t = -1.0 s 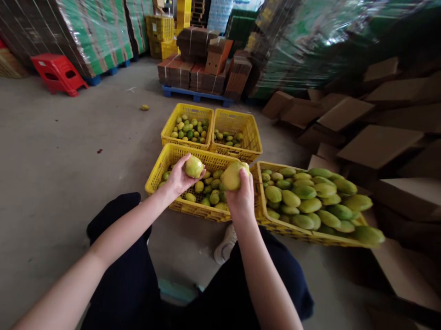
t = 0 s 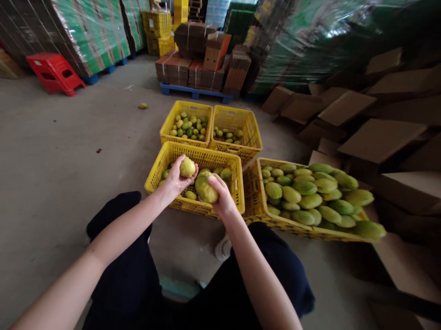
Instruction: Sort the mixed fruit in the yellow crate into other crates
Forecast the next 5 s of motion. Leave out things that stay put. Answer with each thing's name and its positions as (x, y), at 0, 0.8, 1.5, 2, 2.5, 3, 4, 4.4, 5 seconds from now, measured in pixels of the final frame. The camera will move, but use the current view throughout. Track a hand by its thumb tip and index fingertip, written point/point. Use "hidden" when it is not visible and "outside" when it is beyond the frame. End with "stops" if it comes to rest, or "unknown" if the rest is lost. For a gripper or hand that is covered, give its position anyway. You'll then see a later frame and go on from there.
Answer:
bumpy yellow-green lemon: (206, 187) (225, 180) (221, 176) (223, 182) (229, 178) (224, 171) (225, 175) (218, 175) (218, 172)
small pale yellow lemon: (187, 168) (186, 167) (192, 164) (194, 163) (200, 162) (200, 158) (195, 168) (191, 170) (193, 167)
left hand: (186, 155)/(187, 159) (183, 153)/(188, 152) (188, 154)/(198, 153) (190, 155)/(203, 159) (204, 165)/(200, 157) (206, 169)/(199, 151) (191, 159)/(205, 155) (188, 159)/(194, 149) (190, 154)/(193, 148)
right hand: (205, 175)/(205, 180) (234, 164)/(223, 168) (221, 172)/(217, 168) (232, 167)/(217, 169) (235, 168)/(229, 168) (218, 173)/(230, 163) (233, 163)/(221, 164) (227, 166)/(224, 159) (229, 158)/(223, 157)

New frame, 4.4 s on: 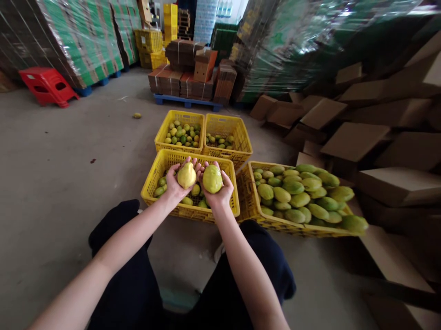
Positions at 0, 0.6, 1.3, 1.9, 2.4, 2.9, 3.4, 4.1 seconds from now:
bumpy yellow-green lemon: (212, 179) (212, 176) (235, 175) (255, 182) (235, 187) (195, 236) (224, 134) hidden
small pale yellow lemon: (186, 175) (188, 172) (200, 192) (188, 146) hidden hidden hidden hidden
left hand: (183, 165)/(188, 156) (185, 160)/(187, 154) (199, 184)/(205, 185) (185, 142)/(183, 149) (173, 200)/(171, 204) (168, 205)/(168, 202) (165, 209)/(165, 207) (165, 202)/(163, 199)
right hand: (220, 170)/(216, 163) (221, 162)/(215, 162) (244, 166)/(241, 161) (263, 176)/(261, 167) (242, 181)/(237, 173) (194, 215)/(195, 212) (241, 147)/(236, 145) (213, 179)/(213, 178)

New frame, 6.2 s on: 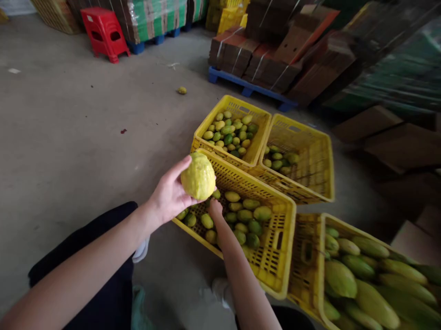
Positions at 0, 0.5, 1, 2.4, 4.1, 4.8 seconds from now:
large wrinkled yellow lemon: (198, 176) (204, 201) (242, 259) (224, 195) hidden (340, 269)
smooth green lemon: hidden (261, 220) (283, 275) (265, 244) (255, 196) (280, 251)
left hand: (191, 156)/(204, 163) (202, 174)/(217, 183) (255, 231)/(267, 247) (223, 175)/(236, 193) (248, 197)/(253, 201) (290, 295)/(298, 225)
right hand: (203, 203)/(207, 200) (248, 229)/(264, 211) (259, 285)/(298, 263) (286, 227)/(247, 226) unknown

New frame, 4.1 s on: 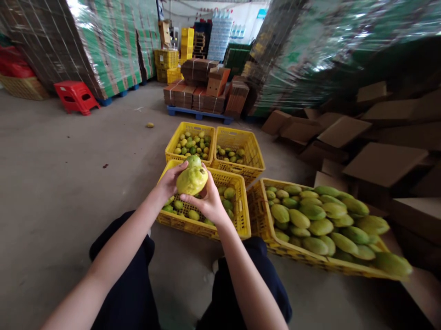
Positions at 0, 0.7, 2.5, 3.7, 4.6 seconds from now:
large wrinkled yellow lemon: hidden (222, 172) (216, 180) (221, 171) (220, 171)
smooth green lemon: (194, 162) (199, 171) (194, 175) (194, 169) (196, 170)
left hand: (191, 163)/(195, 166) (205, 184)/(202, 160) (191, 159)/(204, 173) (198, 170)/(193, 162) (204, 182)/(196, 161)

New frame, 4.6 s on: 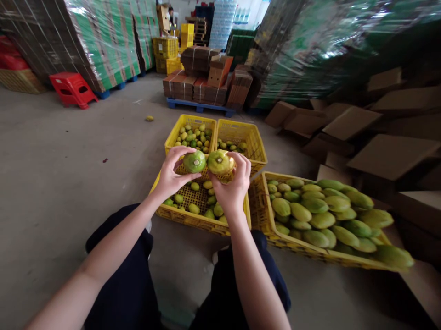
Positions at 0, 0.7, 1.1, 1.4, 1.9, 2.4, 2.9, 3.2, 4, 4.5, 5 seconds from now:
large wrinkled yellow lemon: (220, 163) (213, 163) (206, 165) (209, 170) (210, 174) (208, 177) (213, 178) (218, 176) (208, 175) (207, 174) (209, 169)
smooth green lemon: (195, 162) (190, 153) (184, 157) (188, 159) (188, 168) (177, 165) (174, 168) (175, 168) (179, 166) (181, 165) (190, 166)
left hand: (203, 174)/(195, 153) (184, 155)/(182, 151) (178, 148)/(187, 150) (190, 154)/(194, 155) (182, 158)/(187, 158) (176, 159)/(184, 153) (172, 158)/(182, 153) (170, 160)/(179, 154) (173, 160)/(185, 160) (176, 159)/(185, 159) (195, 176)/(190, 158)
right hand: (215, 172)/(225, 153) (205, 174)/(220, 161) (209, 171)/(209, 158) (206, 164)/(206, 161) (214, 161)/(207, 163) (215, 162)/(207, 164) (215, 161)/(211, 166) (221, 166)/(211, 167) (210, 163)/(201, 166) (205, 166)/(209, 167) (213, 180)/(209, 155)

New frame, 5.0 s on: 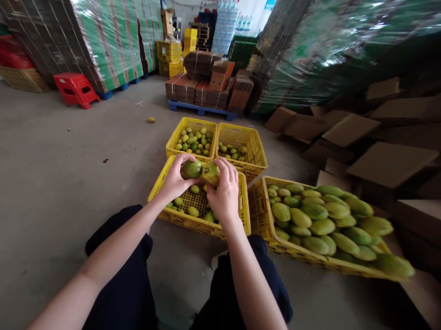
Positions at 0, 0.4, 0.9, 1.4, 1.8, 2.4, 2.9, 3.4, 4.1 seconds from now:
large wrinkled yellow lemon: (211, 173) (215, 174) (218, 170) (214, 173) (217, 176) (217, 176) (220, 176) (229, 169) (221, 172)
smooth green lemon: (192, 170) (193, 168) (196, 164) (193, 169) (196, 169) (193, 170) (196, 170) (201, 167) (197, 164)
left hand: (197, 180)/(192, 161) (197, 178)/(191, 159) (191, 162)/(191, 156) (189, 160)/(195, 160) (199, 164)/(198, 164) (191, 156)/(197, 165) (193, 157)/(200, 164) (209, 178)/(199, 155) (207, 176)/(195, 153)
right hand: (214, 183)/(212, 159) (210, 181)/(215, 160) (215, 175)/(226, 166) (216, 171)/(218, 168) (217, 168)/(214, 168) (225, 171)/(215, 163) (227, 170)/(221, 168) (218, 172)/(236, 162) (209, 178)/(227, 162)

